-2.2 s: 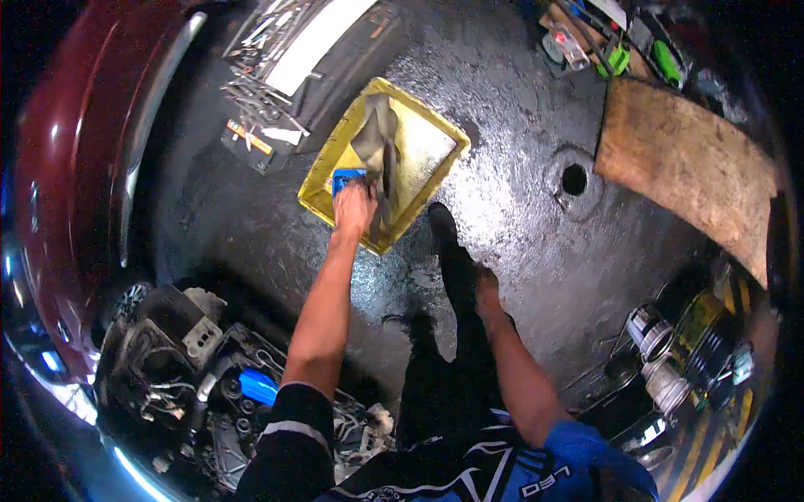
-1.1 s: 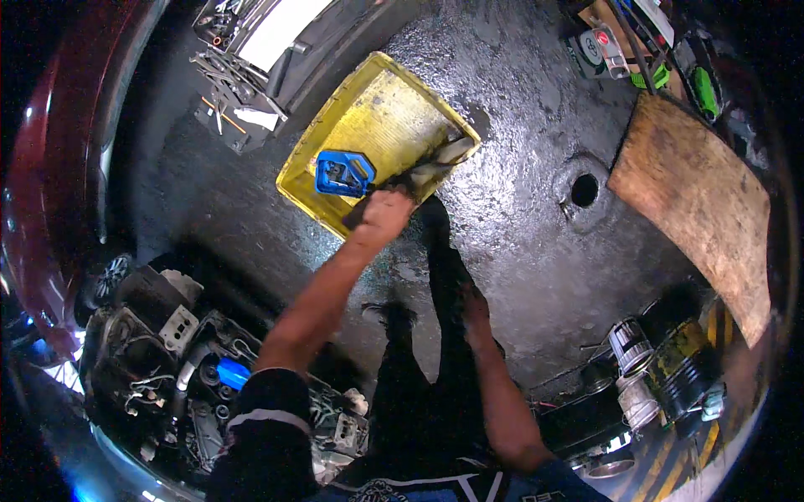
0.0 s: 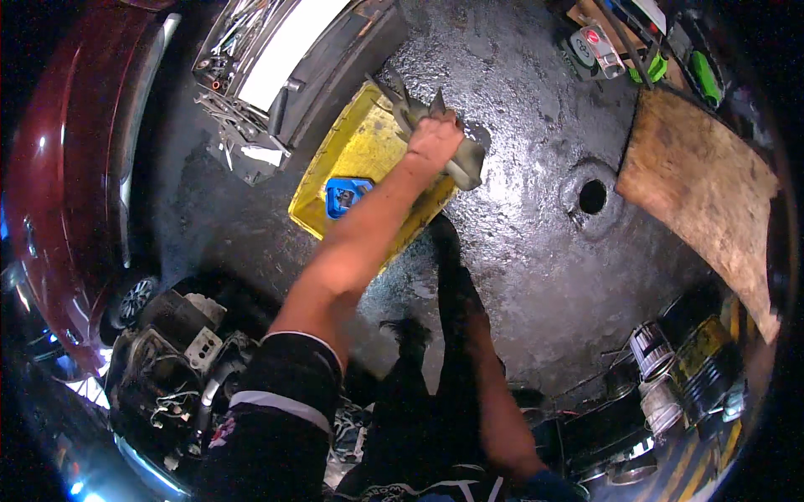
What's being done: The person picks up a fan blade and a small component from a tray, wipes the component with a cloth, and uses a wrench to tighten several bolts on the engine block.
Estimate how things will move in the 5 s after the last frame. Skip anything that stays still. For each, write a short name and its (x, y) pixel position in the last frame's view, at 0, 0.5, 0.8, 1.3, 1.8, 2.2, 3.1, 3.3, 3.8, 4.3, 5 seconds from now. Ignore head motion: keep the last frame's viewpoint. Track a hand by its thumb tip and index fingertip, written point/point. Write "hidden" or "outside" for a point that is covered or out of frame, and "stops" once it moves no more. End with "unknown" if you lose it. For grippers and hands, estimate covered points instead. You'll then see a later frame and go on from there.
grey plastic engine fan blade: (433, 132) (420, 131) (406, 139) (413, 130) (409, 136) (402, 145) (387, 167) (358, 159) (333, 143) (331, 139) (322, 162)
left hand: (453, 137)/(452, 134) (455, 134)/(458, 110) (423, 158)/(407, 127) (452, 175)/(455, 151) (424, 170)/(416, 158) (432, 190)/(421, 170) (371, 205)/(367, 205) (328, 183)/(323, 178) (288, 156)/(284, 157) (281, 152)/(279, 155) (302, 172)/(294, 176)

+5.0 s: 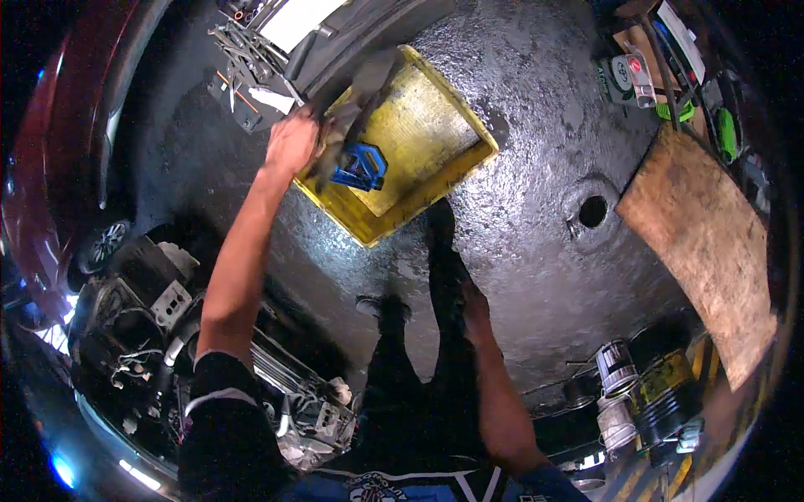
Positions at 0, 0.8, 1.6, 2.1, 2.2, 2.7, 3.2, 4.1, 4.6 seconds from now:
grey plastic engine fan blade: (348, 115) (358, 95) (348, 96) (348, 96) (348, 96) (348, 96) hidden hidden hidden
small dark metal component: hidden hidden (315, 205) (325, 329) (319, 350) (294, 423) (360, 427) (342, 434) (334, 438)
left hand: (324, 122)/(311, 125) (307, 108)/(316, 107) (320, 173)/(332, 171) (306, 333)/(327, 313) (312, 344)/(323, 322) (285, 422)/(287, 416) (348, 424)/(351, 420) (343, 437)/(344, 435) (329, 437)/(326, 433)
right hand: (467, 282)/(458, 285) (467, 288)/(461, 287) (462, 278)/(455, 281) (346, 339)/(345, 322) (323, 369)/(315, 352) (282, 419)/(272, 410) (228, 448)/(224, 439) (196, 480)/(195, 480) (207, 493)/(204, 493)

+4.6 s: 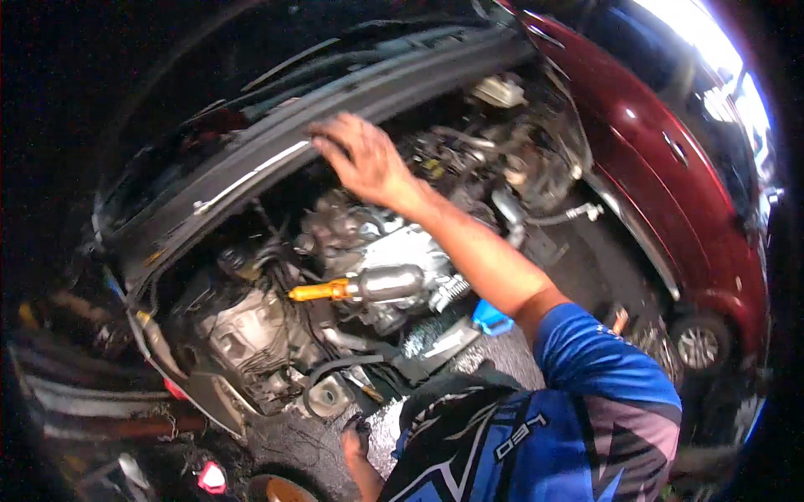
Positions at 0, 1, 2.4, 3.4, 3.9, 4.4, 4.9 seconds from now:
roll of white masking tape: (520, 164) (528, 164) (524, 292) (545, 323) (528, 334) (514, 358) (571, 327)
left hand: (357, 421)/(361, 415) (446, 417)/(449, 419) (530, 319)/(521, 317) (482, 323)/(488, 337) (431, 370)/(438, 376) (415, 402)/(425, 398) (487, 376)/(473, 370)
right hand: (334, 147)/(330, 131) (527, 170)/(528, 171) (531, 297)/(528, 294) (552, 352)/(522, 319) (532, 348)/(516, 326) (518, 376)/(504, 346) (578, 345)/(565, 317)

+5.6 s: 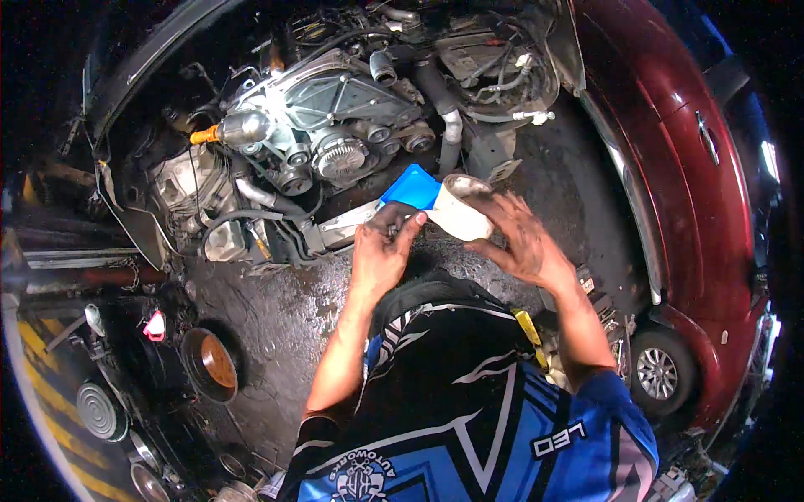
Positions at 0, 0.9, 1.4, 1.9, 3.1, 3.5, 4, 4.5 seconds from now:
roll of white masking tape: (462, 207) (513, 197) (489, 205) (485, 215) (458, 242) (465, 256) (493, 262) (483, 252)
left hand: (421, 218)/(413, 216) (299, 368)/(290, 380) (304, 383)/(293, 392) (319, 304)/(311, 305) (437, 259)/(433, 247) (442, 277)/(441, 263) (356, 273)/(365, 273) (328, 323)/(329, 320)
right hand: (478, 247)/(470, 200) (507, 218)/(518, 195) (486, 232)/(498, 200) (484, 248)/(496, 216) (458, 269)/(457, 222) (456, 261)/(462, 221) (491, 240)/(488, 241) (500, 222)/(492, 223)

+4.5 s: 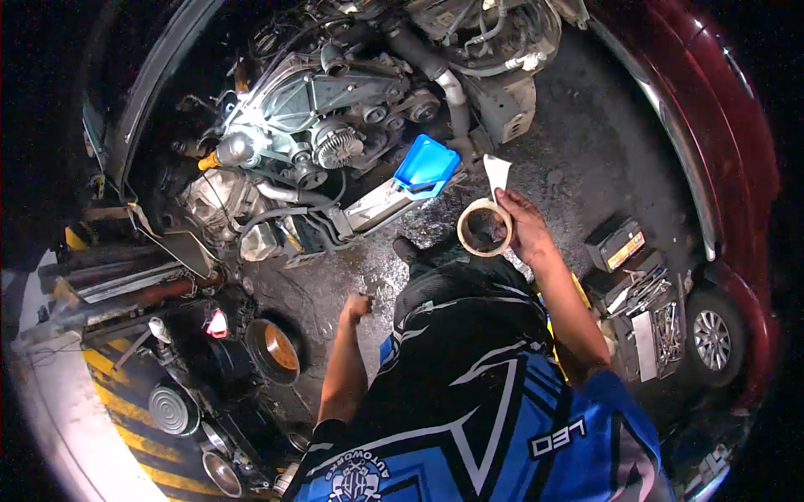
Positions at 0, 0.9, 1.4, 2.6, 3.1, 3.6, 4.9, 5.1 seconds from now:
small dark metal component: hidden (409, 214) (420, 237) (422, 233) (425, 228) (424, 218) (415, 212) (418, 210)
roll of white masking tape: (485, 228) (473, 237) (459, 243) (454, 242) (454, 238) (454, 230) (447, 230) (447, 230)
left hand: (366, 304)/(368, 300) (398, 215)/(408, 206) (432, 232)/(437, 233) (431, 224)/(438, 225) (435, 221)/(438, 218) (435, 212)/(431, 213) (426, 208)/(430, 211) (426, 208)/(419, 201)
right hand: (499, 194)/(492, 194) (470, 203)/(468, 212) (448, 223)/(458, 227) (439, 225)/(450, 225) (444, 222)/(447, 217) (448, 216)/(449, 212) (444, 212)/(441, 212) (441, 213)/(438, 212)

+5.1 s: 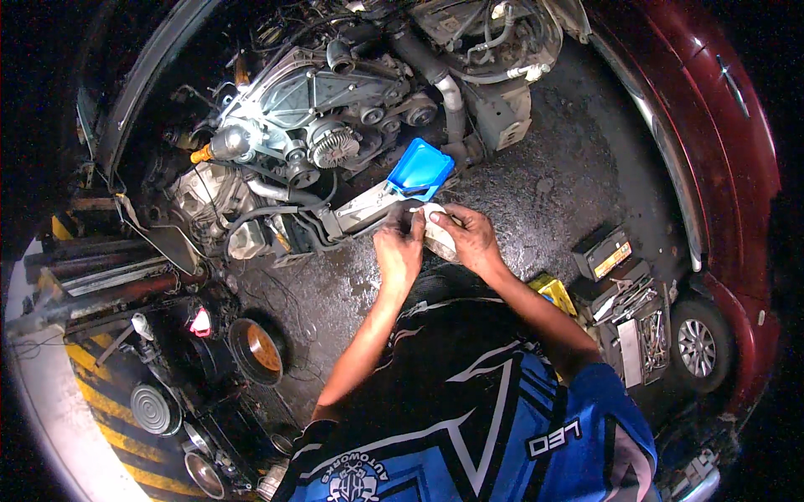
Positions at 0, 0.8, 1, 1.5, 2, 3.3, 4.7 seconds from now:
left hand: (420, 211)/(411, 204) (435, 221)/(427, 210) (434, 222)/(426, 211) (441, 221)/(433, 206) (437, 219)/(430, 204) (431, 214)/(421, 206) (428, 213)/(425, 212)

